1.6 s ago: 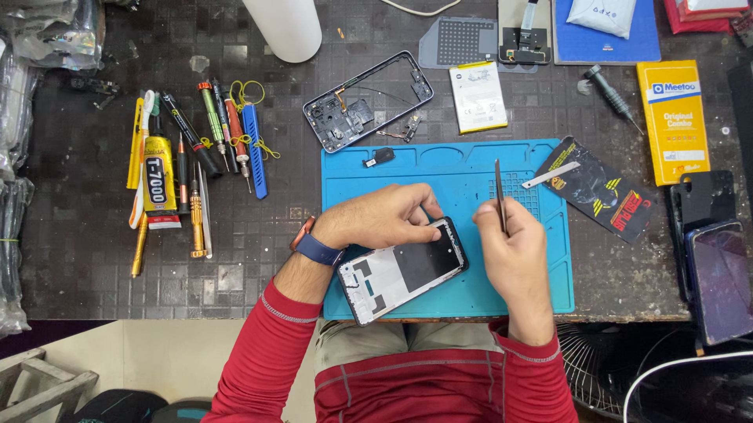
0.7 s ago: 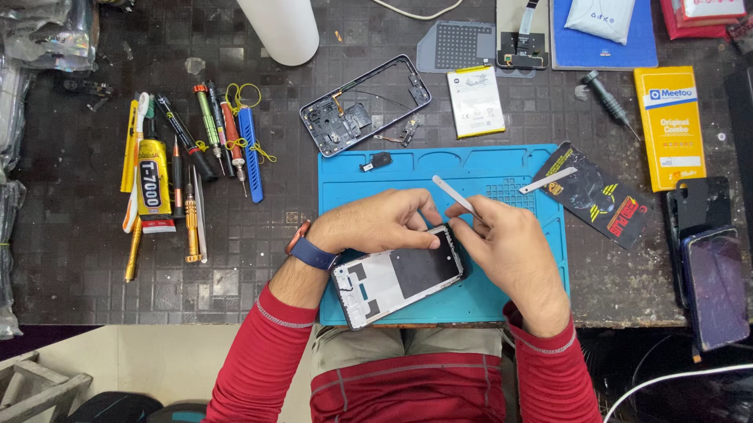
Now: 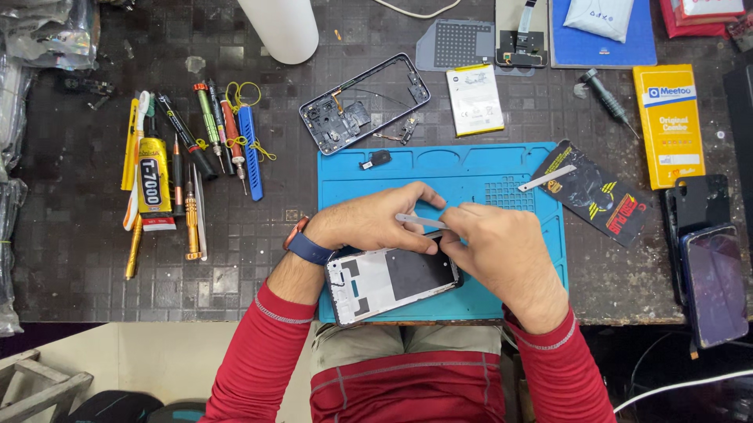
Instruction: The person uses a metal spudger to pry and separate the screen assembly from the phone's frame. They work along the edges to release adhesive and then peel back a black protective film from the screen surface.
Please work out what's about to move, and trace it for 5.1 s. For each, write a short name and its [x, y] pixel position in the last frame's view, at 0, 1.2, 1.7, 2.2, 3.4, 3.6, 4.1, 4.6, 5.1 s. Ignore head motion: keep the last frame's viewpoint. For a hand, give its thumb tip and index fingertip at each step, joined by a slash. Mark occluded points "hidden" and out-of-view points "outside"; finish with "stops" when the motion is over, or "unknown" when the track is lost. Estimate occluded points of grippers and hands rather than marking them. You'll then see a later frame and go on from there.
silver and black phone screen frame: [393, 277] [397, 274] [395, 276] [396, 280] [398, 277] [403, 277] [408, 271] [409, 269] [421, 223]
metal tweezers: [433, 223] [546, 227] [431, 227] [446, 221] [439, 239] [434, 239] [460, 228] [476, 224] [497, 233]
left hand: [434, 253]/[441, 207] [436, 247]/[440, 208] [432, 247]/[440, 211] [434, 250]/[441, 214] [434, 252]/[435, 212] [427, 269]/[437, 213] [428, 263]/[438, 210] [431, 260]/[445, 212] [416, 227]/[447, 143]
right hand: [449, 235]/[456, 230] [535, 236]/[530, 252] [439, 233]/[443, 221] [445, 227]/[441, 217] [436, 242]/[437, 227] [439, 242]/[443, 228] [456, 230]/[461, 218] [463, 238]/[466, 236] [482, 243]/[475, 251]

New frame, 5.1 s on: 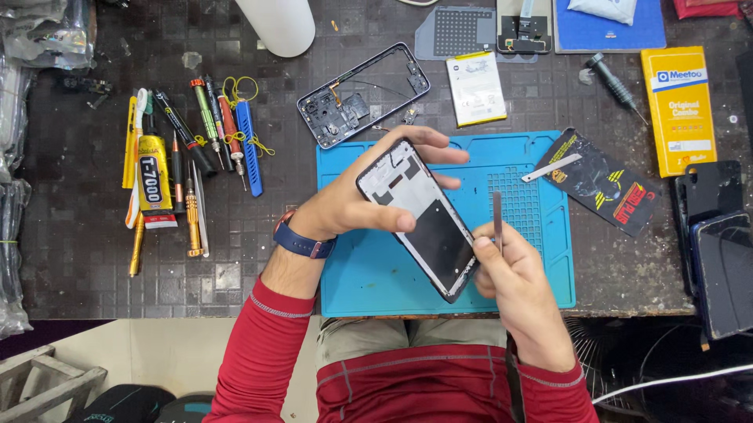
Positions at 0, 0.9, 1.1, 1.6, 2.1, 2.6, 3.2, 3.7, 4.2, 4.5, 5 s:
silver and black phone screen frame: [419, 220] [419, 229] [418, 229] [416, 230] [417, 232] [416, 233] [420, 232] [419, 234] [416, 233] [418, 235] [410, 236]
metal tweezers: [498, 229] [485, 233] [475, 233] [468, 229] [464, 227] [460, 232] [488, 234] [484, 241] [467, 237] [464, 238] [479, 235]
left hand: [410, 226]/[444, 138] [431, 224]/[439, 174] [429, 224]/[438, 174] [429, 231]/[436, 178] [429, 232]/[434, 180] [428, 238]/[435, 184] [430, 231]/[433, 182] [429, 235]/[431, 184] [428, 235]/[431, 184] [428, 237]/[433, 185] [404, 213]/[438, 175]
right hand: [482, 239]/[475, 248] [463, 246]/[465, 241] [454, 251]/[458, 246] [452, 243]/[458, 244] [450, 243]/[457, 242] [449, 246]/[456, 241] [487, 247]/[478, 251] [461, 249]/[463, 243] [454, 250]/[459, 248] [452, 251]/[460, 248] [469, 244]/[468, 249]

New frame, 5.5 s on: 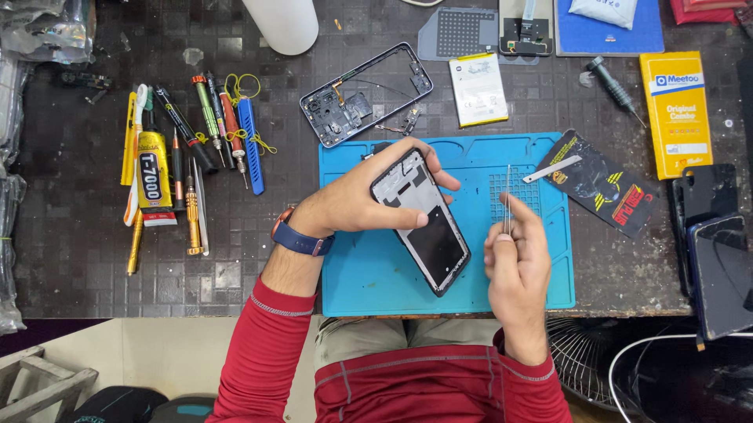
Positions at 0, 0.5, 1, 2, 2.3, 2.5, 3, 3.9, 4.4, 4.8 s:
silver and black phone screen frame: [420, 222] [436, 246] [452, 219] [454, 254] [445, 240] [422, 225] [440, 241] [458, 254] [457, 262] [444, 266]
metal tweezers: [508, 209] [500, 159] [422, 162] [286, 166] stops
thin metal blade: [552, 168] [552, 168] [552, 168] [546, 177] [538, 184] hidden hidden [474, 236] [466, 249] [434, 226]
left hand: [423, 224]/[436, 169] [415, 277]/[454, 196] [426, 236]/[422, 201] [430, 278]/[457, 203] [430, 275]/[430, 191] [434, 260]/[387, 192] [444, 290]/[377, 253] [447, 218]/[451, 191] [464, 201]/[460, 194] [431, 202]/[422, 194]
right hand: [501, 233]/[504, 196] [493, 184]/[481, 165] [256, 183]/[271, 174] [541, 187]/[537, 170] [540, 186]/[547, 178] [543, 183]/[547, 175] [592, 193]/[592, 192] [477, 255]/[473, 234] [472, 252]/[474, 240] [443, 235]/[442, 223]

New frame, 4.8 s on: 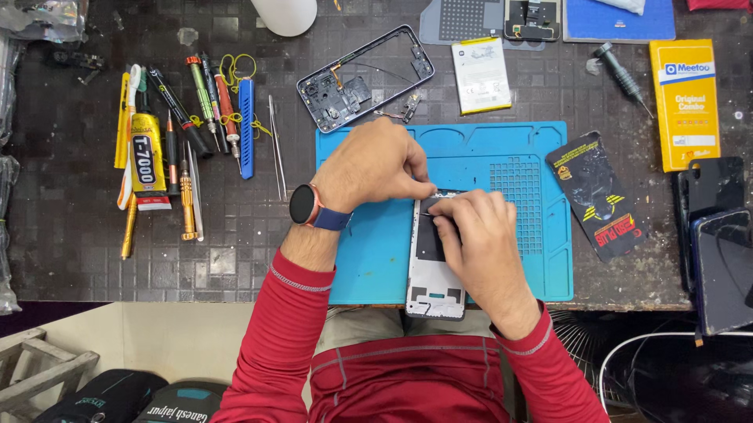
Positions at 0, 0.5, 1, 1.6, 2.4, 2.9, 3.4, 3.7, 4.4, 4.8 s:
right hand: [438, 222]/[436, 210] [431, 219]/[431, 209] [430, 219]/[430, 208] [431, 226]/[428, 213] [433, 225]/[429, 216] stops

